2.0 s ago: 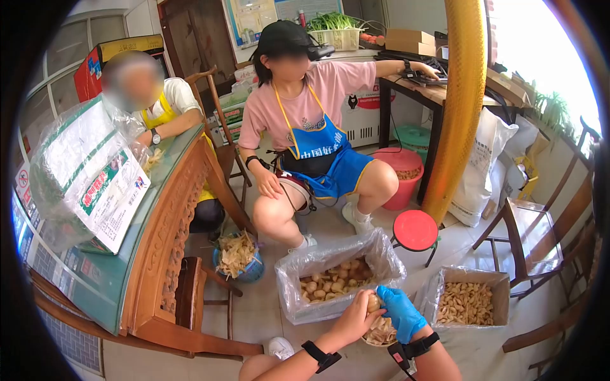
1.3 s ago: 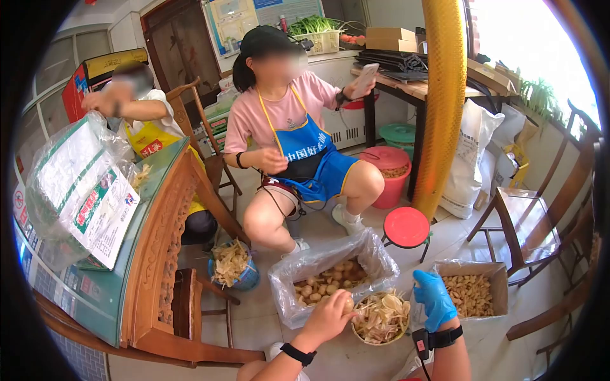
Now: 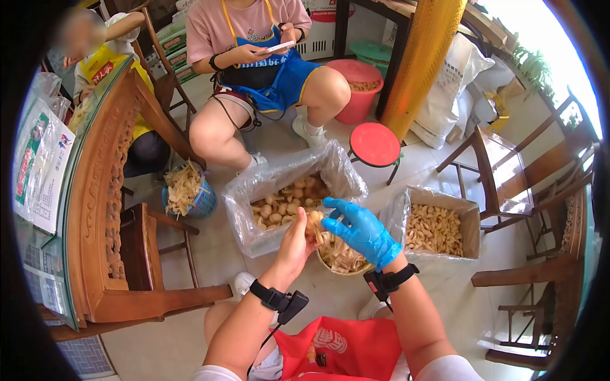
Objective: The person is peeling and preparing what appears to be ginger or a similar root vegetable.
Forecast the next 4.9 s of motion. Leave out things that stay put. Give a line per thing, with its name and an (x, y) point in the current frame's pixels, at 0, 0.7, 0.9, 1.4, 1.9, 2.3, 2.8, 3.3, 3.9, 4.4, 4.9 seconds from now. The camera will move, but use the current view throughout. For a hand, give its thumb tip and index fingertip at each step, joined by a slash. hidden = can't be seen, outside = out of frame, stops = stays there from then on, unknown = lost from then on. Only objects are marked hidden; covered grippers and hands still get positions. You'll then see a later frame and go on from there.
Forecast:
pickled garlic bulb: (314, 225) (330, 221) (329, 231) (306, 227) (310, 228) (317, 236) (316, 230) (335, 230) (331, 232) (326, 236) (307, 236)
garlic clove: hidden hidden (348, 207) (326, 208) (330, 217) (337, 226) hidden hidden hidden hidden hidden
left hand: (300, 209)/(320, 217) (322, 218)/(328, 226) (322, 220)/(330, 223) (325, 219)/(322, 215) (327, 221)/(325, 220) (335, 233)/(330, 229) (330, 227)/(326, 224) (349, 226)/(347, 225) (347, 228)/(344, 230) (336, 225)/(332, 227) (324, 231)/(320, 235)
right hand: (330, 220)/(330, 207) (337, 212)/(331, 212) (351, 203)/(339, 206) (326, 209)/(319, 205) (334, 223)/(334, 219) (343, 233)/(345, 227) (436, 215)/(441, 211) (355, 234)/(352, 226) (358, 237)/(355, 231) (345, 231)/(343, 222) (331, 237)/(332, 235)

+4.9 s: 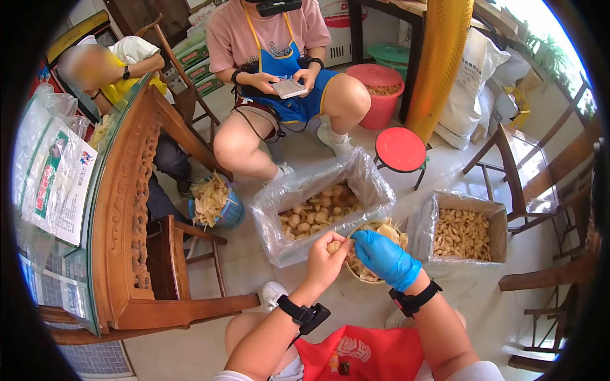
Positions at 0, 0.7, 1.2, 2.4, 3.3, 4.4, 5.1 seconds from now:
pickled garlic bulb: (335, 247) (347, 250) (356, 249) (364, 236) (366, 235) (360, 237) (367, 235)
left hand: (352, 242)/(348, 246) (365, 245)/(363, 247) (371, 243)/(371, 243) (360, 230)/(369, 229) (359, 230)/(373, 227) (352, 227)/(368, 233) (357, 228)/(364, 229)
right hand: (359, 248)/(360, 245) (381, 241)/(379, 240) (426, 216)/(432, 214) (376, 247)/(375, 228) (473, 203)/(483, 197) (417, 210)/(409, 209) (370, 247)/(376, 236)

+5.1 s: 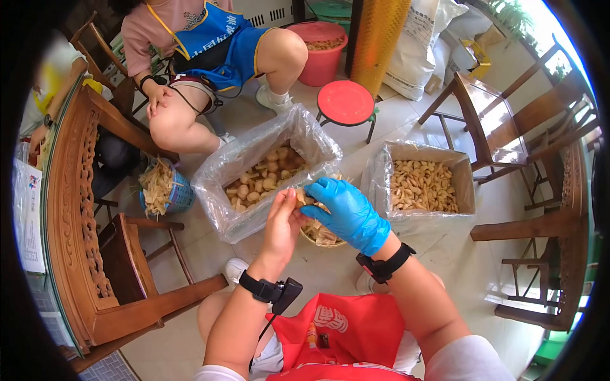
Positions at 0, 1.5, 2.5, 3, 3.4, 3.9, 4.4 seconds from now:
pickled garlic bulb: (303, 197) (297, 198) (293, 202) (300, 195) (297, 201) (292, 211) (280, 200)
left hand: (290, 191)/(300, 191) (289, 193)/(296, 186) (285, 197)/(291, 187) (297, 195)/(299, 186) (305, 209)/(298, 192) (305, 220)/(300, 200) (280, 194)/(286, 187)
right hand: (309, 211)/(314, 197) (333, 199)/(335, 174) (411, 163)/(413, 157) (313, 206)/(312, 187) (307, 204)/(305, 191) (301, 213)/(306, 207) (293, 200)/(291, 184)

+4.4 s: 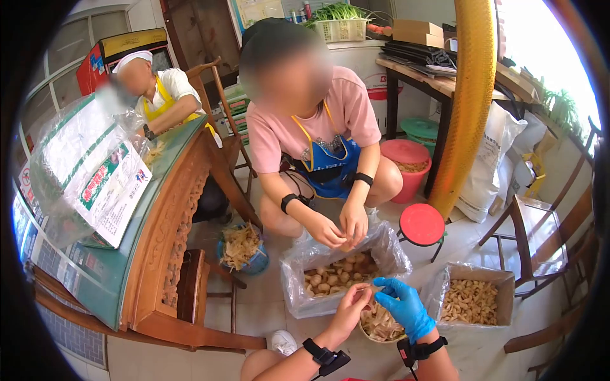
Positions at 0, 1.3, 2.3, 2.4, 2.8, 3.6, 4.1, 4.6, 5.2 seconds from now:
left hand: (369, 290)/(372, 286) (372, 303)/(372, 298) (372, 303)/(374, 287) (372, 304)/(375, 290) (371, 301)/(376, 290) (369, 291)/(378, 282) (369, 291)/(372, 293) (364, 291)/(370, 294) (367, 296)/(371, 292)
right hand: (379, 296)/(378, 285) (374, 304)/(375, 303) (374, 306)/(376, 299) (372, 308)/(375, 301) (376, 301)/(378, 299) (380, 293)/(380, 285) (377, 296)/(380, 290) (375, 305)/(376, 298) (378, 297)/(380, 292)

